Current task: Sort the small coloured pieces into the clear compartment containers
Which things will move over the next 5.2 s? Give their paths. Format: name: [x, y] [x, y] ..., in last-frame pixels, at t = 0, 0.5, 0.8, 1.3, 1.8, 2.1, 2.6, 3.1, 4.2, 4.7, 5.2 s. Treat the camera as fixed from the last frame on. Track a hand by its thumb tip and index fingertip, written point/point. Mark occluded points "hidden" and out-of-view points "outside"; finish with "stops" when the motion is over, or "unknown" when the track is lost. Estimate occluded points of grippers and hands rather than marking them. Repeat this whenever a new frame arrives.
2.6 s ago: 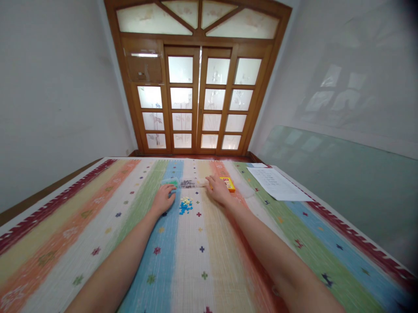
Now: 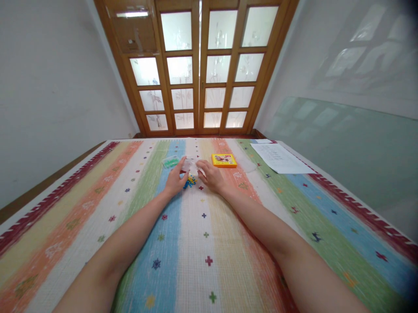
clear container for yellow pieces: [191, 167] [189, 168] [206, 161] [219, 158] [223, 158] stops
clear container for dark pieces: [188, 161] [188, 161] [188, 161] [188, 161] [188, 161] [187, 162] [188, 169] [192, 171] [191, 168] stops
left hand: [188, 173]/[186, 158] [190, 172]/[187, 164] [186, 171]/[187, 166] [184, 173]/[186, 172] [182, 172]/[185, 171] [183, 172]/[184, 168] [190, 173]/[184, 162] [193, 176]/[188, 161] [182, 170]/[186, 164] [180, 164]/[183, 158] [186, 166]/[184, 160]
right hand: [199, 172]/[194, 164] [195, 174]/[190, 167] [211, 163]/[207, 157] [220, 161]/[217, 156] [190, 165]/[189, 156] [192, 167]/[192, 161] [196, 173]/[193, 166] [201, 167]/[196, 164] [202, 171]/[195, 165] [193, 178]/[187, 164] [195, 175]/[188, 167]

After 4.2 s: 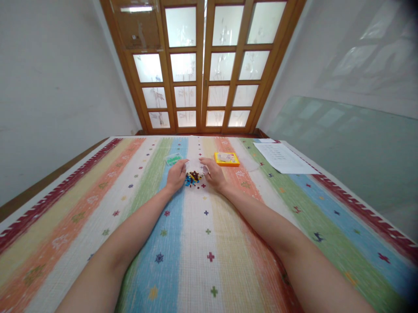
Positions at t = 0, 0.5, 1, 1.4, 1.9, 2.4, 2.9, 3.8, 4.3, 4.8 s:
clear container for dark pieces: [195, 165] [191, 168] [191, 166] [192, 166] [205, 165] [206, 163] stops
clear container for green pieces: [172, 159] [172, 159] [172, 159] [172, 159] [175, 159] [174, 160] [172, 161] [191, 169] [195, 169] [192, 164]
left hand: [185, 167]/[189, 162] [184, 161]/[186, 156] [189, 163]/[187, 158] [189, 164]/[188, 162] [173, 163]/[174, 158] [174, 169]/[173, 161] [172, 168]/[168, 159] [193, 171]/[191, 162] [193, 173]/[192, 160] [187, 170]/[185, 155]
right hand: [205, 169]/[198, 163] [196, 176]/[191, 162] [198, 172]/[191, 165] [200, 172]/[193, 164] [211, 168]/[206, 162] [204, 172]/[203, 168] [200, 174]/[199, 167] [200, 172]/[196, 168] [207, 166]/[204, 165] [208, 164]/[204, 163]

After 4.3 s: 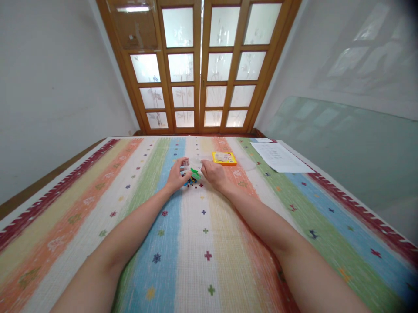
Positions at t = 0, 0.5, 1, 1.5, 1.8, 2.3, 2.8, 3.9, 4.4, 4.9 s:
clear container for green pieces: [193, 169] [189, 164] [190, 163] [190, 161] [185, 162] [188, 162] [187, 162] [181, 160] [199, 162] [211, 155]
left hand: [191, 173]/[189, 160] [184, 170]/[182, 155] [184, 167]/[184, 163] [185, 168]/[186, 164] [187, 165]/[187, 161] [184, 165]/[184, 155] [187, 165]/[182, 156] [178, 163]/[174, 157] [190, 154]/[185, 148] [200, 154]/[196, 148]
right hand: [204, 166]/[201, 165] [205, 164]/[201, 163] [206, 162]/[202, 162] [208, 162]/[203, 161] [198, 169]/[193, 161] [197, 171]/[192, 161] [197, 171]/[191, 164] [214, 158]/[213, 155] [244, 159]/[245, 158] [244, 157]/[247, 157]

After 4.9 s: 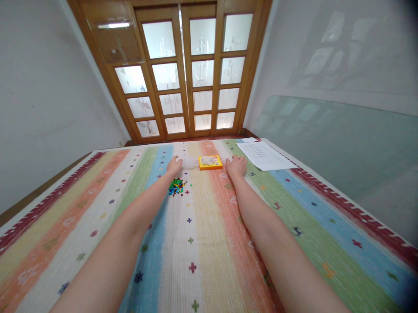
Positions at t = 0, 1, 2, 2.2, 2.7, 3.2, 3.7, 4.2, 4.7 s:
yellow box: [210, 163] [186, 164] [177, 164] [170, 165] [170, 165] [170, 165] [170, 165] [158, 164] [141, 164]
clear container for yellow pieces: [210, 159] [187, 161] [177, 161] [171, 161] [171, 161] [171, 161] [171, 161] [158, 161] [141, 160]
clear container for green pieces: [187, 162] [167, 161] [160, 161] [154, 161] [154, 161] [154, 161] [154, 161] [141, 161] [123, 161]
empty clear container: [227, 163] [204, 163] [199, 164] [199, 164] [198, 162] [196, 163] [190, 163] [179, 162] [161, 161]
left hand: [186, 160]/[181, 155] [168, 161]/[163, 160] [162, 161]/[161, 158] [160, 161]/[159, 156] [196, 173]/[200, 170] [199, 175]/[200, 171] [202, 174]/[203, 166] [190, 170]/[190, 162] [171, 169]/[170, 161]
right hand: [229, 160]/[232, 158] [209, 165]/[207, 162] [207, 166]/[205, 166] [206, 166]/[205, 165] [206, 164]/[204, 158] [212, 159]/[210, 156] [213, 159]/[211, 156] [211, 160]/[210, 157] [209, 163]/[207, 159]

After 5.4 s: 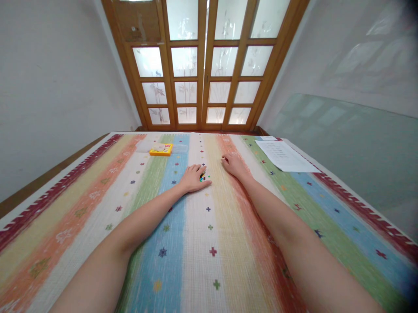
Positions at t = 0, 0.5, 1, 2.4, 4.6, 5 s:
pile of small coloured pieces: [201, 177] hidden hidden [163, 164] stops
left hand: [210, 182]/[206, 168] [210, 171]/[208, 168] [189, 166]/[190, 168] [159, 164]/[159, 163] [144, 174]/[138, 167] [143, 174]/[137, 168]
right hand: [224, 160]/[222, 158] [224, 160]/[222, 160] [224, 160]/[223, 163] [237, 166]/[236, 162] [248, 171]/[250, 166] [248, 170]/[250, 165]

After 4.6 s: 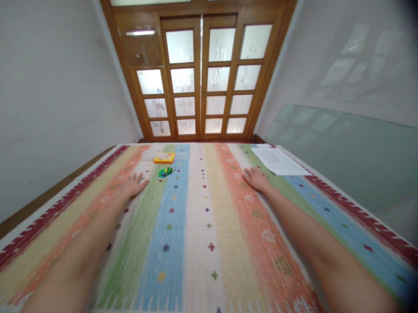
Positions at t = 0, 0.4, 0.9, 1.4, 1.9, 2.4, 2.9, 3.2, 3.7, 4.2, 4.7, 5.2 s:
left hand: [149, 180]/[143, 174] [148, 180]/[142, 175] [147, 180]/[143, 175] [147, 180]/[142, 174] [152, 177]/[150, 172] [204, 187]/[203, 176] [201, 189]/[200, 177] [199, 189]/[198, 178] [197, 188]/[197, 179] [197, 189]/[196, 179] [199, 192]/[197, 179] unknown
right hand: [243, 175]/[245, 170] [243, 175]/[245, 170] [244, 175]/[245, 171] [245, 175]/[245, 171] [246, 175]/[246, 172] [213, 186]/[210, 178] [204, 186]/[204, 177] [202, 188]/[202, 177] stops

